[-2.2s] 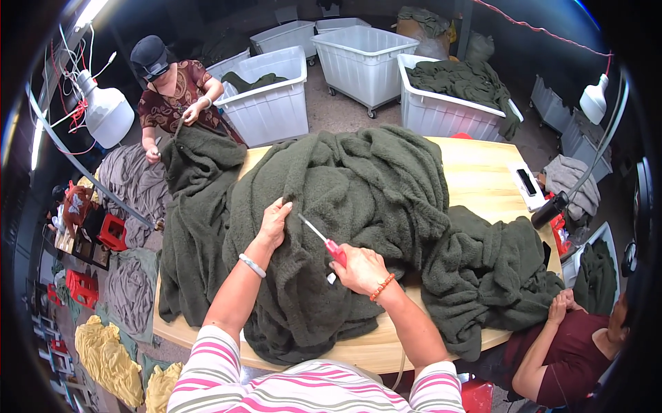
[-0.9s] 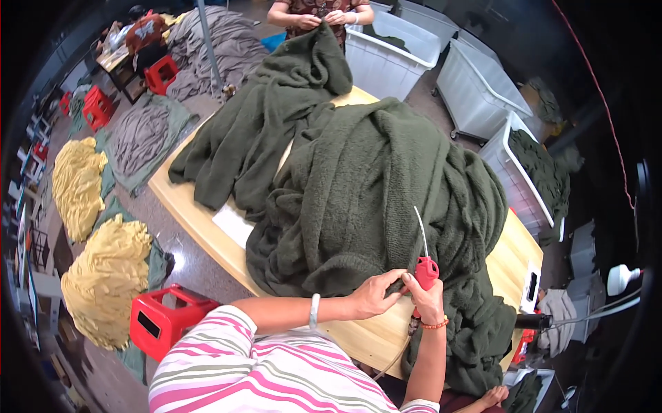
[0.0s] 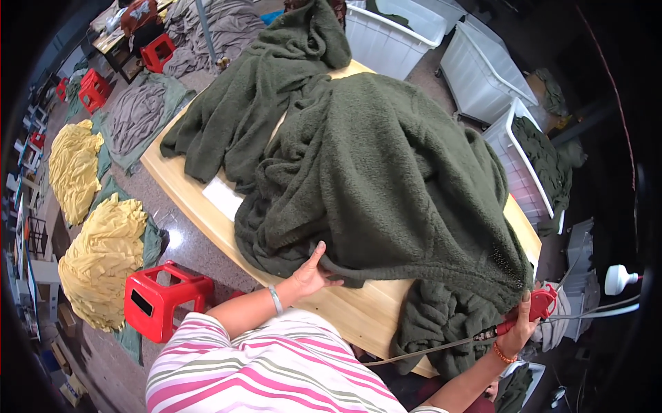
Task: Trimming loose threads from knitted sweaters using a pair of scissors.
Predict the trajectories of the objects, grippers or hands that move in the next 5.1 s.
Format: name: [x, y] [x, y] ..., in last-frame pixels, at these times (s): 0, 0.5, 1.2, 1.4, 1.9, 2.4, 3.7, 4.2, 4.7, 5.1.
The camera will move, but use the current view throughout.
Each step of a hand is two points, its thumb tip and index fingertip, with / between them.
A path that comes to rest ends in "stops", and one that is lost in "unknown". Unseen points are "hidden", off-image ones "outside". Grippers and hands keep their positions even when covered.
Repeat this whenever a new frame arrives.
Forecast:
red air blow gun with metal nozzle: [539, 303] [456, 294] [406, 293] [399, 269] [414, 252] [412, 299] [364, 296] [351, 303] [362, 320] [368, 331]
dark green knitted cardigan: [403, 191] [420, 165] [394, 193] [381, 185] [400, 199] [379, 174] [359, 186] [367, 189] [357, 190] [363, 199]
left hand: [325, 246]/[340, 256] outside [377, 215]/[413, 193] [375, 211]/[392, 194] [413, 186]/[394, 178] [339, 154]/[341, 150] [315, 226]/[323, 213] [314, 238]/[319, 233] [309, 247]/[321, 238] [318, 275]/[316, 272]
right hand: [527, 296]/[533, 286] [436, 297]/[442, 299] [393, 299]/[397, 292] [386, 274]/[392, 266] [400, 258]/[398, 256] [399, 302]/[402, 298] [355, 303]/[363, 299] [343, 314]/[354, 313] [354, 327]/[362, 327] [360, 337]/[366, 336]

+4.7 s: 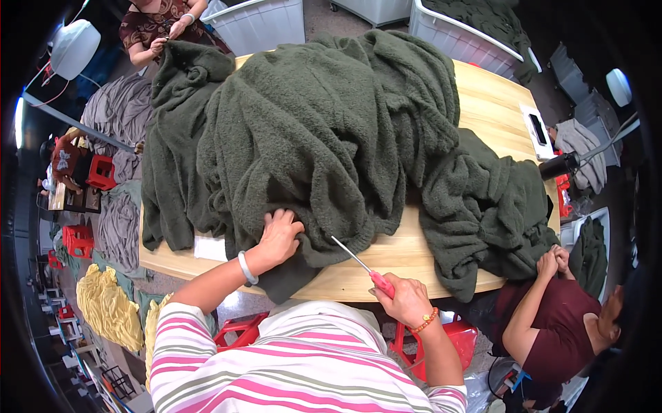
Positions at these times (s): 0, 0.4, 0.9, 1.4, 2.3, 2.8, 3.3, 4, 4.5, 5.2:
red air blow gun with metal nozzle: [379, 281] [389, 288] [387, 302] [395, 302] [392, 296] [404, 292] [402, 294] [395, 294] hidden hidden
dark green knitted cardigan: [300, 165] [299, 172] [305, 173] [312, 167] [311, 162] [318, 156] [321, 156] [320, 156] [332, 166] [513, 177]
left hand: [295, 243]/[299, 228] [306, 266]/[305, 264] [317, 270]/[319, 261] [316, 260]/[318, 256] [329, 252]/[328, 246] [346, 249]/[347, 246] [354, 254]/[350, 250] [346, 219]/[354, 221] [431, 335]/[429, 341] [467, 246]/[482, 232]
right hand: [374, 292]/[384, 287] [384, 299]/[392, 293] [385, 312]/[392, 305] [392, 314]/[401, 306] [392, 307]/[401, 302] [401, 303]/[410, 300] [399, 303]/[410, 300] [392, 305]/[402, 300] [390, 299]/[390, 288] [507, 245]/[521, 230]

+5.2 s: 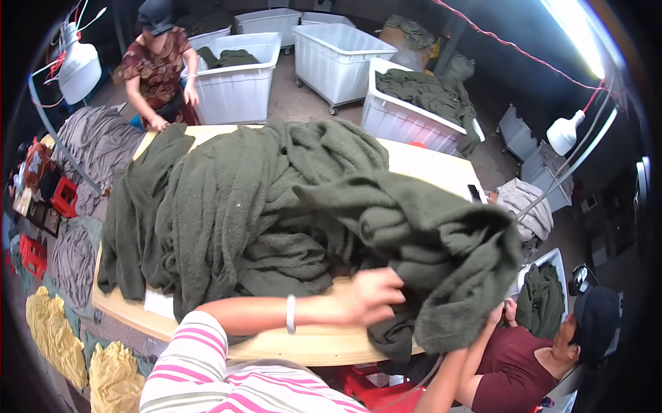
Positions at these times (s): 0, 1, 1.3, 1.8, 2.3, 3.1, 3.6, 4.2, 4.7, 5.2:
red air blow gun with metal nozzle: hidden [383, 322] [351, 303] [344, 313] [335, 272] [331, 201] [275, 232] [270, 246] [262, 263] [252, 273]
dark green knitted cardigan: [440, 248] [415, 269] stops
dark green knitted cardigan: [222, 201] [248, 158] [244, 211] [246, 216] [248, 214] [250, 196] [250, 195] [252, 196] [252, 198] [252, 202]
left hand: [389, 313]/[402, 300] [143, 160]/[155, 144] [179, 286]/[178, 250] [232, 316]/[247, 299] [226, 321]/[233, 315] [213, 206]/[209, 189] [227, 199]/[225, 197] [223, 206]/[219, 197] [214, 222]/[211, 215] [212, 223]/[210, 220]
right hand: [439, 309]/[451, 294] [372, 330]/[382, 315] [342, 313]/[349, 294] [335, 323]/[342, 306] [323, 279]/[335, 267] [319, 209]/[323, 203] [265, 246]/[279, 239] [261, 262]/[274, 253] [255, 278]/[267, 267] [248, 282]/[261, 271]

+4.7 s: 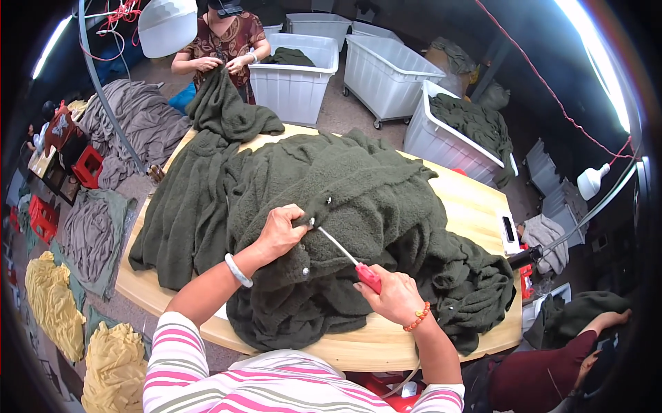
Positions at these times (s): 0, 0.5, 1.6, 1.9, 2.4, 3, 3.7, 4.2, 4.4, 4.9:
red air blow gun with metal nozzle: [366, 274] [358, 283] [359, 311] [363, 314] [372, 332] [388, 286] [375, 237] [459, 299] [425, 269] [444, 242]
dark green knitted cardigan: [331, 206] [331, 211] [324, 215] [328, 211] [326, 221] [329, 224] [366, 241] [383, 256] [376, 251] [387, 259]
left hand: [309, 228]/[304, 220] [306, 229]/[302, 225] [298, 265]/[284, 267] [299, 262]/[293, 258] [310, 280]/[313, 276] [266, 240]/[258, 229] [338, 322]/[331, 305] [342, 342]/[358, 334] [359, 355]/[373, 347] [346, 342]/[350, 332]
right hand: [359, 288]/[368, 278] [355, 292]/[364, 281] [351, 325]/[359, 312] [355, 325]/[362, 313] [366, 343]/[369, 331] [379, 297]/[381, 288] [366, 252]/[380, 238] [447, 302]/[455, 300] [402, 284]/[424, 268] [425, 250]/[428, 240]

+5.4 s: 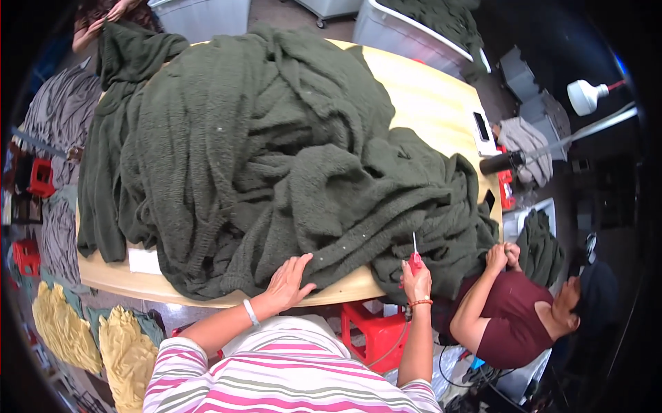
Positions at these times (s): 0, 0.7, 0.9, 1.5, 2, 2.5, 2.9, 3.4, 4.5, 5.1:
red air blow gun with metal nozzle: [416, 261] [348, 317] [345, 320] [363, 307] [361, 305] [375, 300] [379, 295] [375, 300] [358, 314] [484, 228]
dark green knitted cardigan: [336, 206] [326, 207] [326, 206] [326, 206] [321, 208] [322, 205] [321, 202] [323, 204] [328, 203] [438, 181]
left hand: [311, 286]/[307, 254] [308, 268]/[310, 268] [308, 267]/[311, 264] [320, 263]/[320, 259] [330, 253]/[328, 254] [345, 247]/[341, 230] [348, 241]/[346, 236] [333, 249]/[328, 248] [273, 249]/[275, 241] [381, 269]/[386, 260]
right hand: [405, 262]/[408, 267] [344, 327]/[353, 322] [342, 328]/[351, 323] [358, 314]/[364, 309] [358, 309]/[366, 308] [368, 304]/[376, 304] [373, 300]/[380, 300] [367, 308]/[373, 304] [356, 324]/[365, 320] [463, 228]/[474, 216]

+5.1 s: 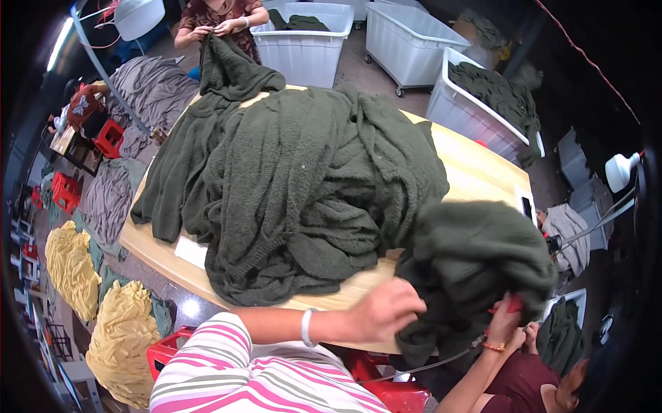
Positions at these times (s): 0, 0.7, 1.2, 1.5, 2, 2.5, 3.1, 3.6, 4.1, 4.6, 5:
red air blow gun with metal nozzle: [509, 306] [324, 293] [327, 273] [321, 267] [337, 251] [338, 228] [335, 234] [331, 280] [345, 275] [361, 260] [350, 274]
dark green knitted cardigan: [476, 258] [459, 270] stops
dark green knitted cardigan: [279, 170] [281, 169] [277, 169] [278, 162] [282, 153] [280, 152] [281, 154] [277, 173] [275, 188] [267, 189] [283, 194]
left hand: [404, 313]/[411, 303] [284, 211]/[288, 206] [296, 213]/[298, 201] [299, 204]/[297, 209] [304, 184]/[303, 175] [302, 181]/[306, 178] [296, 181]/[301, 178] [305, 234]/[306, 240] [238, 265]/[231, 262] [309, 298]/[308, 288] [238, 253]/[234, 254]
right hand: [489, 304]/[502, 294] [322, 299]/[328, 281] [316, 279]/[325, 267] [314, 271]/[325, 262] [326, 255]/[334, 245] [329, 235]/[342, 237] [325, 243]/[338, 243] [323, 291]/[333, 285] [332, 284]/[336, 280] [347, 267]/[348, 262] [338, 282]/[344, 275]

